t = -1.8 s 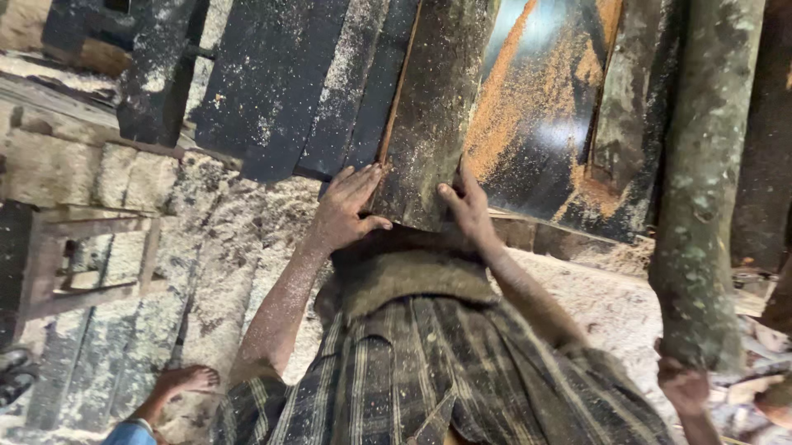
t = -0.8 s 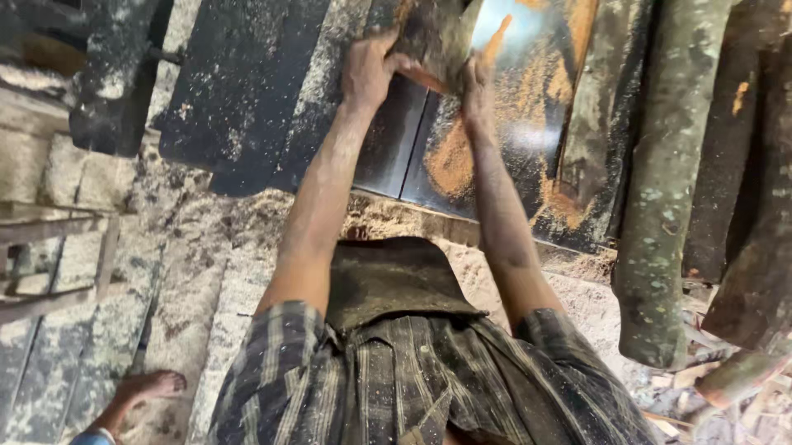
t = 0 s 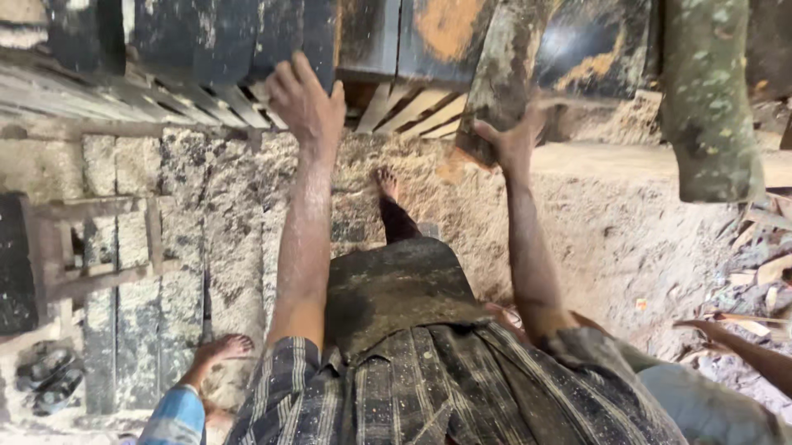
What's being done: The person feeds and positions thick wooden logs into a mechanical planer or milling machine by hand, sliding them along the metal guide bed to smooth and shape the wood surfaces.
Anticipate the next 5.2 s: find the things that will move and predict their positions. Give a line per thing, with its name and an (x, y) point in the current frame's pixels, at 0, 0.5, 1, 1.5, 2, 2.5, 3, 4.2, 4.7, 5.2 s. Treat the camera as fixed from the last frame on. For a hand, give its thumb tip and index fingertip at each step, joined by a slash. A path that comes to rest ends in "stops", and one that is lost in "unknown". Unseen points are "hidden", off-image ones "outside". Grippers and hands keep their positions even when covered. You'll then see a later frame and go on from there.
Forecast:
half-sawn log with orange cut face: outside outside outside outside outside outside (433, 176) (394, 128) (410, 19) outside
narrow bark-covered wood slab: (501, 77) (412, 159) (361, 107) (349, 73) outside outside hidden hidden hidden hidden
dark flat guide board: (309, 37) (311, 130) (311, 104) stops
left hand: (340, 83)/(295, 53) (306, 192)/(292, 179) (359, 282)/(351, 222) (335, 250)/(349, 211) (353, 86)/(321, 17) (366, 132)/(335, 81) (406, 239)/(387, 223) (389, 215)/(372, 191) (399, 85)/(385, 62) (395, 122)/(379, 93)
right hand: (472, 131)/(528, 82) (392, 279)/(441, 229) (352, 220)/(396, 165) (367, 222)/(365, 158) (380, 69)/(414, 39) (540, 3)/outside (435, 238)/(450, 214) (402, 231)/(417, 200) (419, 101)/(431, 77) outside

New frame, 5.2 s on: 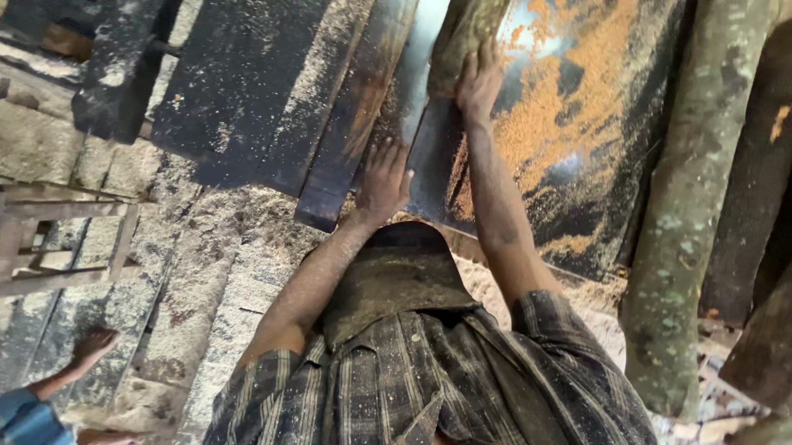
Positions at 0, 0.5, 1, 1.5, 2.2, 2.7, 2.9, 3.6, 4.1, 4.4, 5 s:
half-sawn log with orange cut face: (468, 43) (477, 135) (469, 162) (386, 245) (390, 130) (414, 61) hidden hidden hidden hidden hidden
long green lichen-spotted log: (688, 208) (688, 208) (688, 208) (688, 208) (688, 208) (688, 208) (688, 208) (688, 208) (688, 208) (540, 210) (412, 204)
left hand: (410, 172)/(402, 142) (404, 165)/(392, 132) (416, 258)/(402, 202) (325, 393)/(320, 372) (355, 231)/(348, 205) (337, 99)/(350, 97) (201, 47)/(210, 25) (185, 52)/(208, 29) (307, 233)/(333, 188) (317, 233)/(350, 183) (409, 282)/(418, 225)
right hand: (479, 49)/(481, 31) (485, 122)/(494, 95) (466, 159)/(489, 136) (329, 339)/(382, 288) (404, 189)/(442, 163) (428, 190)/(456, 173) (460, 189)/(488, 176) (478, 181)/(507, 173) (552, 344)/(537, 322) (570, 328)/(540, 303) (355, 297)/(387, 275)

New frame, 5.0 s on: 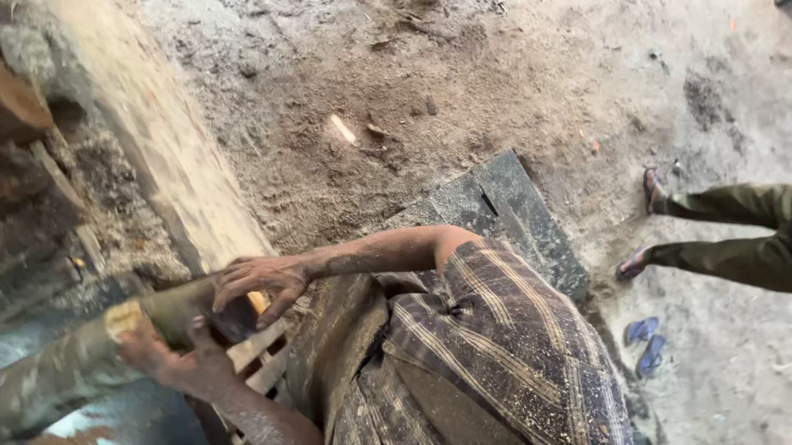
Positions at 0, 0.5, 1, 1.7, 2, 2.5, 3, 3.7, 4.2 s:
long green lichen-spotted log: (111, 352) (52, 346) outside outside outside outside outside outside outside
left hand: (197, 316)/(140, 316) (219, 259)/(179, 247) (208, 309)/(211, 299) (375, 321)/(375, 281) (385, 316)/(384, 286) (380, 322)/(379, 291) (379, 323)/(374, 290) (345, 326)/(347, 292) (304, 334)/(308, 298)
right hand: (255, 324)/(216, 311) (202, 212)/(190, 210) (231, 294)/(184, 249) (407, 324)/(347, 263) (416, 318)/(358, 259) (413, 329)/(347, 270) (416, 320)/(346, 269) (377, 330)/(310, 281) (340, 333)/(268, 287)

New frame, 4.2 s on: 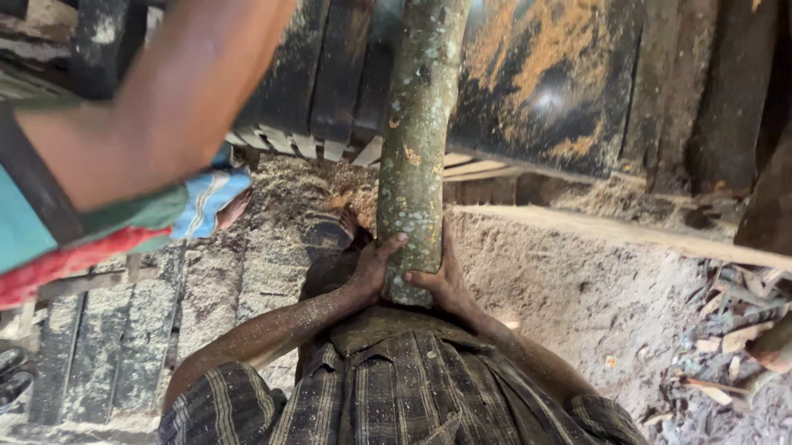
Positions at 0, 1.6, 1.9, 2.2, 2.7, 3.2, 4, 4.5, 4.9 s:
long green lichen-spotted log: (418, 148) outside outside (492, 41) (513, 120) (452, 207) (410, 257) (419, 257) (418, 250)
left hand: (402, 239)/(402, 238) (381, 146)/(385, 140) (382, 192)/(385, 187) (377, 170)/(399, 177) (469, 140)/(465, 151) (419, 260)/(428, 251) (377, 387)/(386, 367) (376, 405)/(383, 371) (372, 395)/(379, 359)
right hand: (408, 278)/(447, 218) outside unknown

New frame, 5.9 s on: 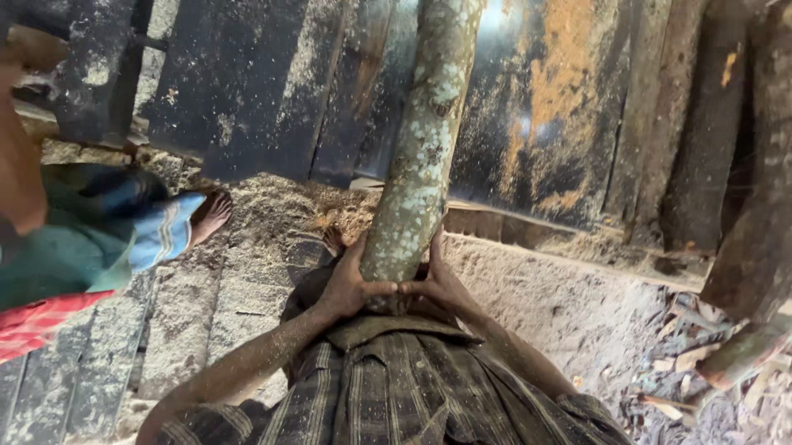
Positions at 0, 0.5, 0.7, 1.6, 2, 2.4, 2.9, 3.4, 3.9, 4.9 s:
long green lichen-spotted log: (427, 138) (433, 61) (428, 22) hidden hidden (395, 171) (372, 230) (314, 277) (325, 296) (311, 232)
left hand: (400, 286)/(372, 229) (383, 119)/(369, 89) (375, 51)/(360, 18) (372, 268)/(355, 242) (342, 378)/(325, 372) (342, 282)/(347, 270) (316, 367)/(321, 327) outside/(271, 387) outside/(280, 395) (291, 343)/(259, 287)
right hand: (400, 287)/(446, 221) (423, 157)/(466, 103) (427, 92)/(467, 29) (358, 158)/(373, 140) (368, 149)/(378, 128) (367, 187)/(403, 152) (333, 313)/(393, 253) (286, 378)/(339, 309) (297, 394)/(346, 329) (299, 312)/(363, 237)

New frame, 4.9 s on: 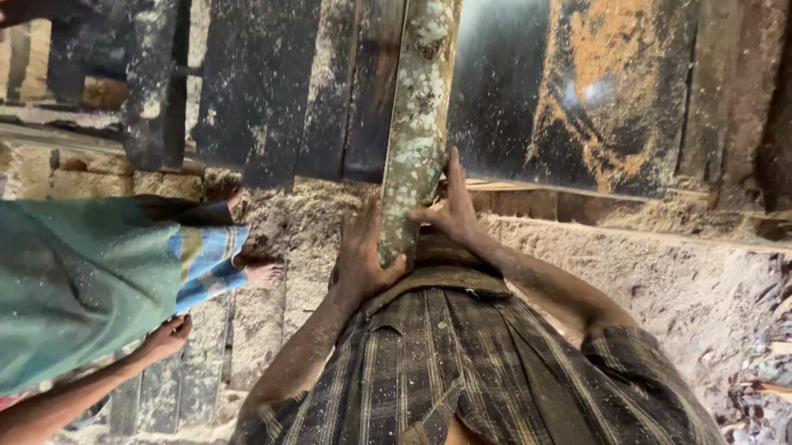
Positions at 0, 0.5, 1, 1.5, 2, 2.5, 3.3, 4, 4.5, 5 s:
long green lichen-spotted log: (418, 130) (411, 79) (485, 12) hidden hidden hidden hidden hidden hidden hidden
thick rough brown log: hidden hidden outside (786, 218) (697, 191) (628, 220) (571, 275) (570, 257) (570, 219) (576, 155)
left hand: (403, 251)/(372, 198) (386, 167)/(367, 131) (467, 180)/(457, 158) (643, 225)/(633, 192) (670, 240)/(619, 176) (591, 252)/(554, 231) (544, 360)/(535, 328) (562, 355)/(536, 303) (559, 305)/(537, 270) (563, 225)/(538, 224)
right hand: (408, 219)/(457, 147) (394, 201)/(434, 135) outside outside (662, 233)/(686, 220) (575, 279)/(607, 241) (544, 395)/(574, 316) (557, 370)/(589, 299) (553, 321)/(587, 253) (570, 241)/(600, 176)

